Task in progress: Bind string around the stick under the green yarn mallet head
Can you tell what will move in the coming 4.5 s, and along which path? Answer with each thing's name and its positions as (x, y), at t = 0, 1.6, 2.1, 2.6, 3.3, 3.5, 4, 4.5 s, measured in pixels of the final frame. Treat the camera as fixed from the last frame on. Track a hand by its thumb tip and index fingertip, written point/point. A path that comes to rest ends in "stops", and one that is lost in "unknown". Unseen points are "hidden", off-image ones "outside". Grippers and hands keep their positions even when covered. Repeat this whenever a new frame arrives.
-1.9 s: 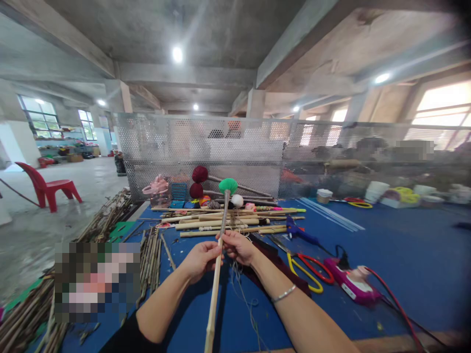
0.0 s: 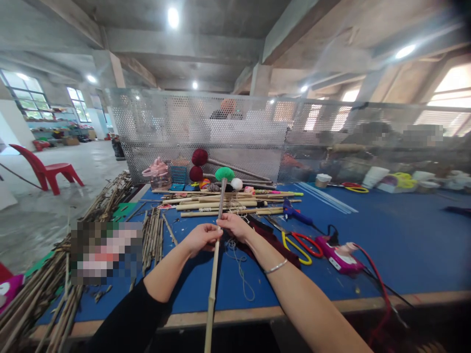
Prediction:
thin grey string: (238, 261) (236, 259) (233, 255) (233, 255) (230, 249) stops

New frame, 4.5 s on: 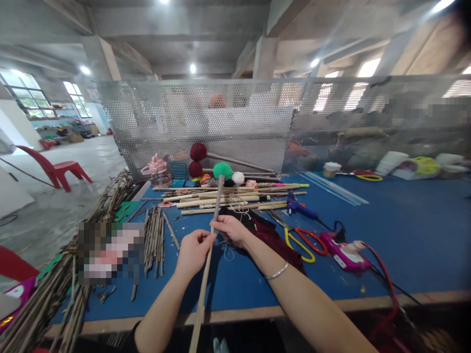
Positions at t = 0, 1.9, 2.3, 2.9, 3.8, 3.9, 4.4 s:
bamboo mallet with green yarn head: (213, 232) (177, 228) (181, 235) (176, 240) stops
thin grey string: (227, 251) hidden (230, 282) (203, 270) (207, 264) (210, 263) (212, 266)
small ball of grey twine: hidden (226, 183) (226, 183) (213, 180) (218, 183) (218, 183) (226, 186)
left hand: (215, 235)/(213, 241) (180, 228)/(184, 226) (182, 239)/(186, 240) (175, 243)/(182, 245) (176, 244)/(183, 245) (177, 245)/(183, 246) (177, 244)/(183, 249)

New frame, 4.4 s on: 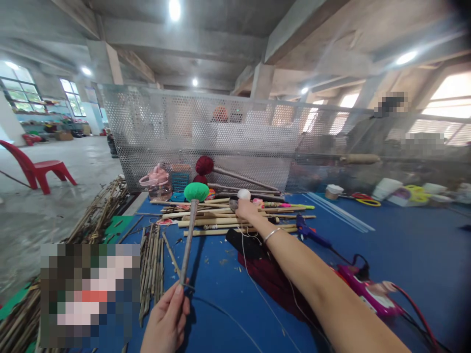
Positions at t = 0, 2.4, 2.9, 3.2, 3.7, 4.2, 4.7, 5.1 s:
bamboo mallet with green yarn head: (183, 275) (206, 267) (223, 253) (234, 244) (226, 250) (224, 251) (234, 247) (230, 252)
thin grey string: (230, 316) (250, 343) outside (288, 327) (267, 309) (266, 309) (270, 313) (264, 308)
left hand: (186, 285)/(189, 287) (211, 269)/(212, 265) unknown
right hand: (235, 209)/(239, 204) (237, 252)/(232, 218) (232, 280)/(233, 281) (245, 244)/(240, 245) (233, 244)/(231, 247) (230, 247)/(230, 247) (238, 243)/(236, 242) (228, 249)/(229, 247)

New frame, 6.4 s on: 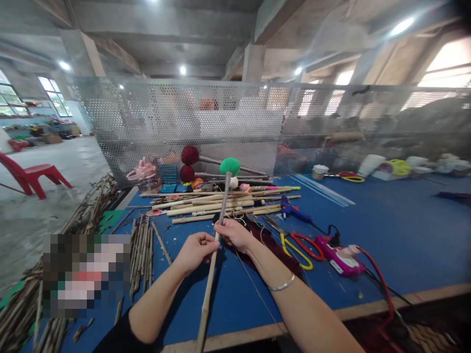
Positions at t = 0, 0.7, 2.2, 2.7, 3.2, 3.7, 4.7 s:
thin grey string: (251, 279) (250, 280) (249, 283) (250, 282) (253, 289) (255, 291) (253, 282)
left hand: (220, 243)/(215, 246) (217, 236)/(215, 245) (218, 240)/(213, 247) (210, 232)/(208, 240) (173, 256)/(172, 256) (188, 337)/(183, 316) (222, 242)/(220, 243)

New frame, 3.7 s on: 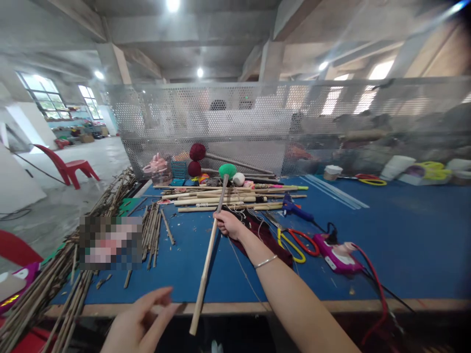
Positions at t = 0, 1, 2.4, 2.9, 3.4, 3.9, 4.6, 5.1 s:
thin grey string: (244, 273) (241, 262) (236, 261) stops
left hand: (179, 289)/(178, 278) (217, 226)/(216, 228) (212, 224)/(208, 228) (212, 224)/(210, 229) (213, 224)/(212, 229) (213, 225)/(207, 230) (213, 222)/(212, 229) (213, 223)/(212, 229)

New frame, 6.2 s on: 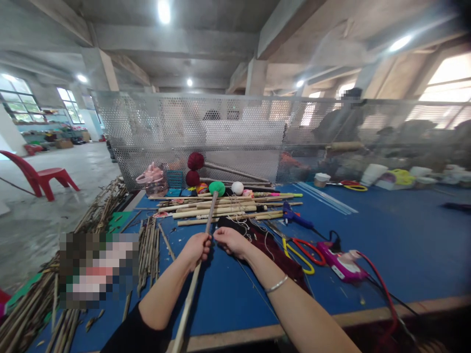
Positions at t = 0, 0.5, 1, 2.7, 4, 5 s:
bamboo mallet with green yarn head: (205, 243) (202, 238) (200, 242) (199, 241) (210, 232) hidden
thin grey string: (248, 276) (240, 285) (230, 295) hidden (237, 276) (231, 262)

